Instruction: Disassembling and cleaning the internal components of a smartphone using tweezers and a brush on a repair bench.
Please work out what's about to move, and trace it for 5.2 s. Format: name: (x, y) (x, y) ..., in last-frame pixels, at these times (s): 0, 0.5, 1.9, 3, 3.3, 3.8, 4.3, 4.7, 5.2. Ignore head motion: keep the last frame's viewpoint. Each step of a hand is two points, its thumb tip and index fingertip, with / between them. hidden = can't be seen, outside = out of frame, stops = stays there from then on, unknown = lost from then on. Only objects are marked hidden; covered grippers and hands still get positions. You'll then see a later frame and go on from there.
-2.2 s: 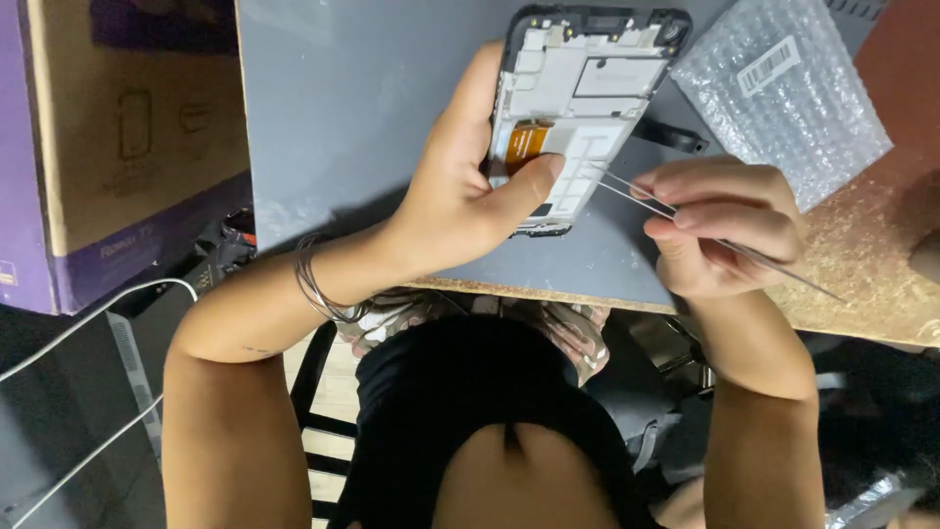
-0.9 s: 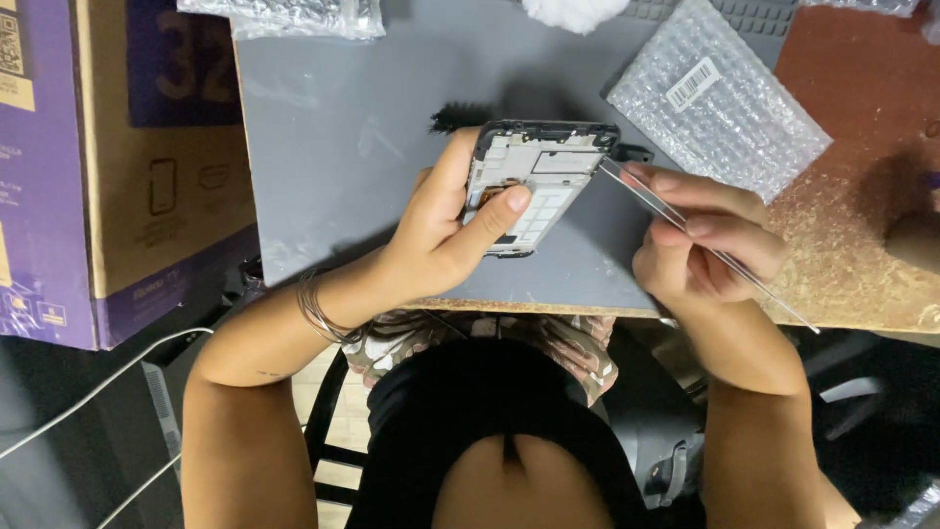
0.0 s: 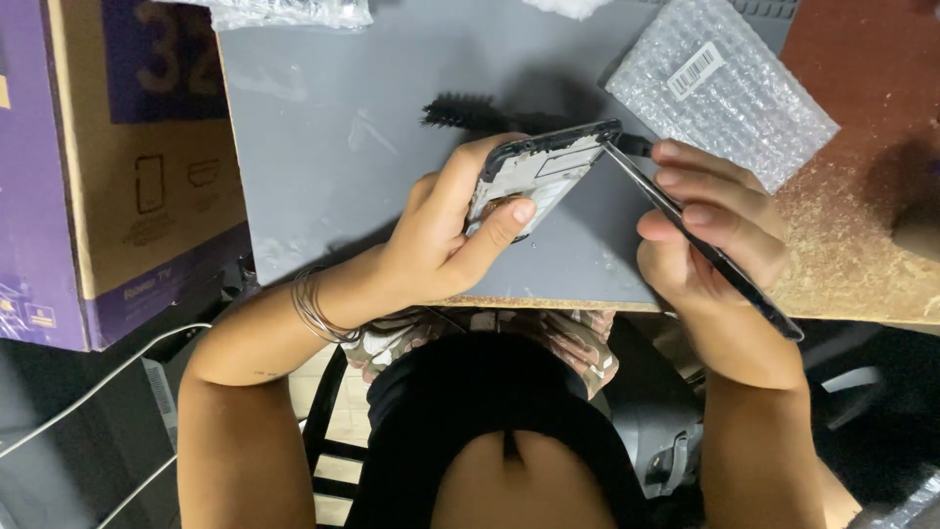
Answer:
smartphone with cracked screen: (538, 176) (537, 179) (526, 177) (524, 162) (554, 142) (568, 134) (567, 136) (550, 161) (558, 177)
metal tweezers: (702, 241) (686, 244) (633, 179) (641, 160) (670, 136) (688, 132) (690, 132) (658, 165) (644, 161)
left hand: (521, 210)/(520, 142) (520, 200)/(521, 139) (510, 182)/(504, 124) (490, 153)/(519, 106) (471, 147)/(507, 75) (516, 171)/(495, 62) (526, 175)/(496, 62) (554, 236)/(506, 72) (551, 260)/(531, 89)
right hand: (650, 228)/(701, 217) (636, 238)/(690, 219) (554, 210)/(607, 176) (568, 184)/(624, 152) (602, 157)/(658, 133) (619, 146)/(682, 129) (622, 146)/(683, 125) (583, 215)/(641, 176) (578, 243)/(632, 165)

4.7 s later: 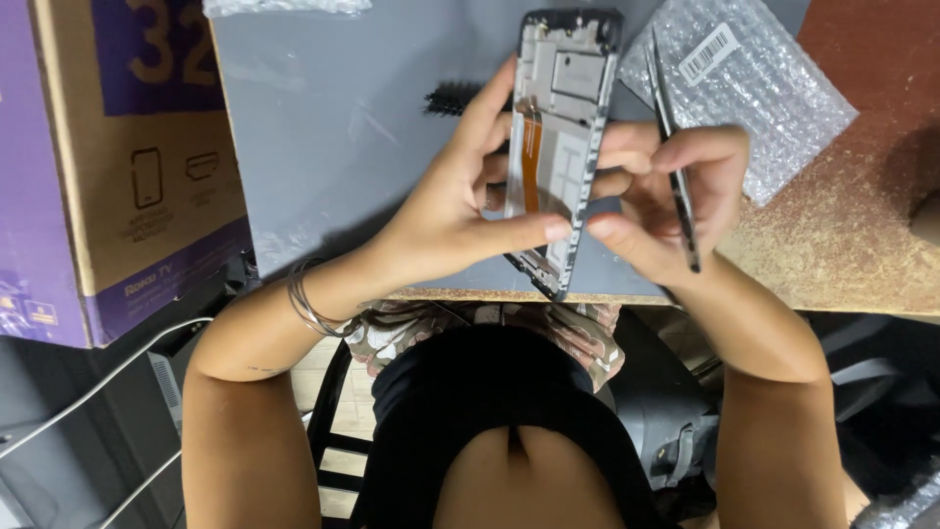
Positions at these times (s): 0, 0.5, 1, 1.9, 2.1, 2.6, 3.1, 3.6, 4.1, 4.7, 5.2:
smartphone with cracked screen: (560, 150) (567, 166) (563, 172) (542, 164) (549, 184) (559, 225) stops
metal tweezers: (673, 153) (657, 150) (654, 151) (678, 196) (725, 196) (771, 114) (774, 130) (739, 126) (727, 131) (738, 151) (726, 177)
left hand: (562, 227)/(514, 57) (560, 252)/(539, 74) (558, 255)/(541, 81) (508, 177)/(586, 197) (520, 181)/(601, 192) (553, 195)/(595, 250) (554, 207)/(578, 249) (559, 216)/(570, 260) (562, 212)/(564, 261) (560, 210)/(560, 262) (561, 209)/(567, 256)
right hand: (593, 206)/(655, 165) (587, 235)/(645, 154) (577, 238)/(635, 156) (663, 208)/(651, 168) (744, 232)/(702, 161) (808, 107)/(740, 130) (821, 118)/(752, 142) (769, 114)/(716, 136) (768, 114)/(718, 137) (787, 133)/(747, 136) (742, 163)/(727, 202)

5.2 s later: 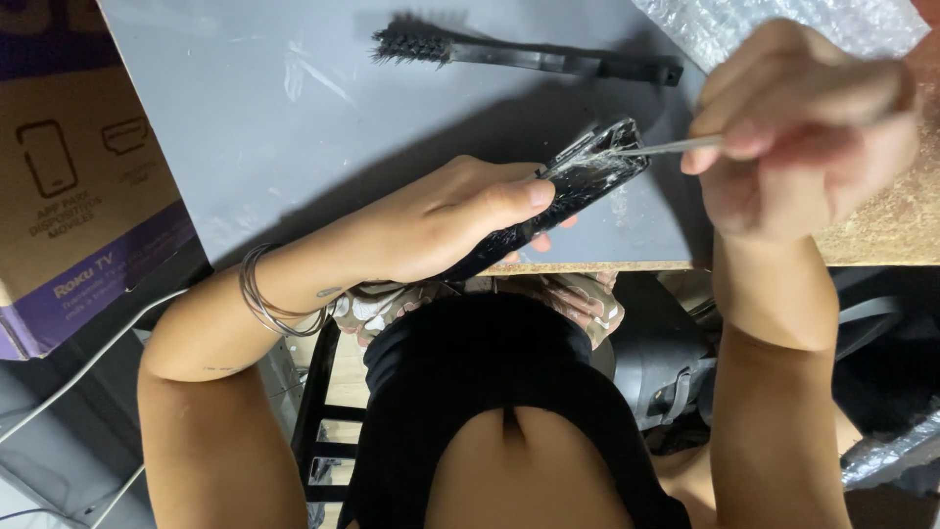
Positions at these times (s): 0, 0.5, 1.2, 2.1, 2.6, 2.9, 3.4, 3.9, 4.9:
smartphone with cracked screen: (549, 201) (528, 191) (536, 199) (539, 197) (543, 199) (540, 197) (548, 201) (542, 201) (550, 208)
metal tweezers: (756, 134) (772, 154) (792, 151) (780, 136) (776, 134) (770, 136) (777, 141) (773, 140) (779, 148)
left hand: (544, 186)/(555, 237) (515, 176)/(592, 220) (512, 197)/(590, 236) (502, 204)/(589, 235) (510, 208)/(469, 227) (511, 211)/(592, 239) (513, 210)/(566, 257) (507, 212)/(523, 269) (514, 216)/(585, 250)
right hand: (780, 116)/(755, 165) (738, 186)/(775, 151) (731, 179)/(763, 148) (746, 164)/(765, 133) (762, 157)/(781, 128) (750, 158)/(779, 129) (759, 167)/(788, 134) (759, 157)/(793, 138) (756, 171)/(783, 143)

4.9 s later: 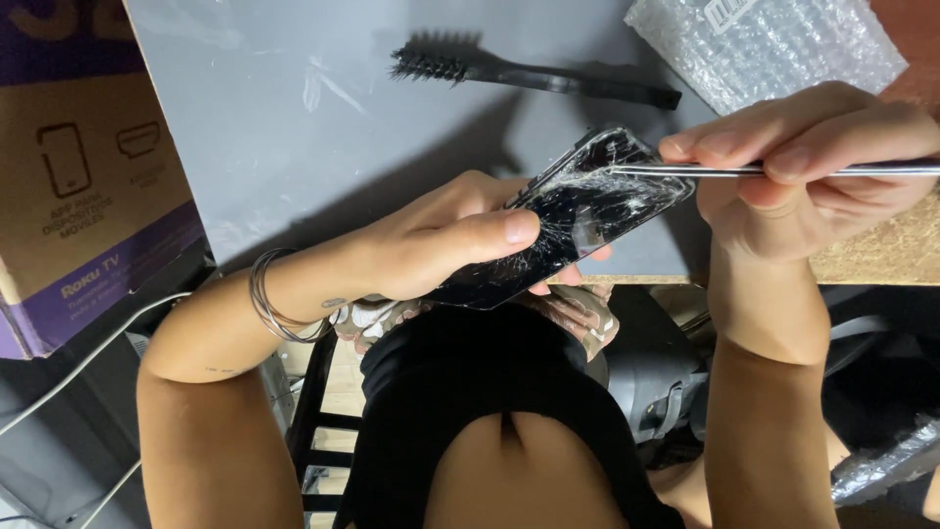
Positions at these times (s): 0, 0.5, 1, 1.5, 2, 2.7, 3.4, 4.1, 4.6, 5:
smartphone with cracked screen: (561, 219) (561, 219) (559, 217) (563, 215) (561, 218) (559, 216) (564, 221) (562, 218) (558, 218) (517, 142)
metal tweezers: (775, 170) (773, 172) (769, 167) (768, 167) (771, 165) (769, 168) (771, 165) (769, 174) (771, 174) (786, 94)
left hand: (531, 226)/(591, 261) (530, 226)/(593, 260) (528, 225)/(589, 269) (535, 230)/(543, 274) (530, 227)/(584, 272) (535, 227)/(590, 254) (538, 235)/(596, 255) (534, 235)/(596, 254) (527, 225)/(486, 250) (458, 95)/(576, 121)
right hand: (754, 190)/(779, 166) (757, 189)/(780, 170) (757, 182)/(789, 164) (756, 185)/(779, 167) (760, 181)/(793, 162) (755, 180)/(783, 168) (759, 181)/(784, 165) (752, 187)/(776, 174) (777, 185)/(788, 170) (792, 112)/(754, 77)

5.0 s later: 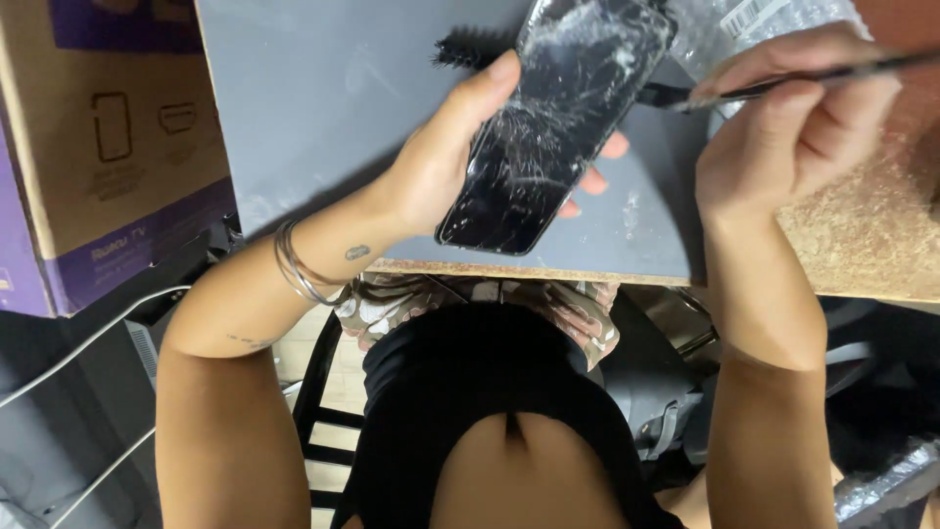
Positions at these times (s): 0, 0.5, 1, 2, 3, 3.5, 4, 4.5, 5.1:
smartphone with cracked screen: (558, 118) (524, 86) (496, 67) hidden hidden hidden hidden hidden hidden
metal tweezers: (808, 79) (765, 24) (681, 45) (772, 73) (772, 73) (772, 73) (772, 73) hidden hidden
black cleaning brush: (566, 73) (566, 73) (566, 73) outside hidden hidden hidden hidden hidden
left hand: (513, 65)/(610, 105) (467, 27)/(594, 64) (399, 4)/(570, 27) unknown
right hand: (814, 94)/(777, 66) (712, 65)/(705, 56) (650, 70)/(668, 50) unknown

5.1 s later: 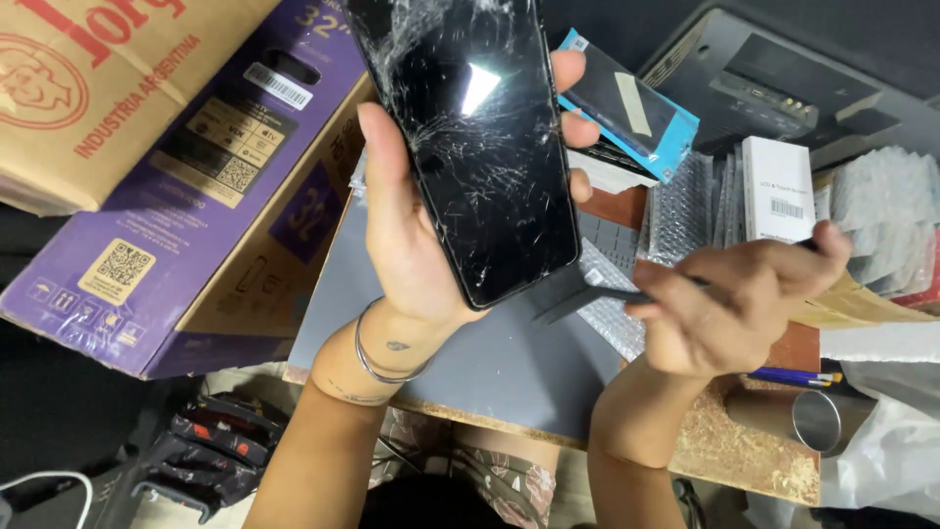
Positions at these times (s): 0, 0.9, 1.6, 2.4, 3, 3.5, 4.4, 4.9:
smartphone with cracked screen: (477, 140) (493, 150) (478, 150) (494, 155) (511, 170) (485, 181) (461, 167) (458, 178)
black cleaning brush: (668, 291) (642, 309) (668, 293) (679, 300) (796, 346) (753, 326) (733, 326) (742, 309)
left hand: (366, 113)/(530, 49) (377, 133)/(561, 64) (371, 142)/(549, 73) (386, 132)/(558, 77) (412, 147)/(578, 88) (406, 209)/(595, 113) (376, 210)/(567, 96) (389, 253)/(580, 113)
right hand: (630, 319)/(636, 272) (633, 310)/(594, 298) (625, 311)/(637, 275) (639, 322)/(651, 286) (686, 260)/(676, 264) (612, 298)/(624, 306) (606, 295)/(612, 299) (602, 286)/(630, 302)

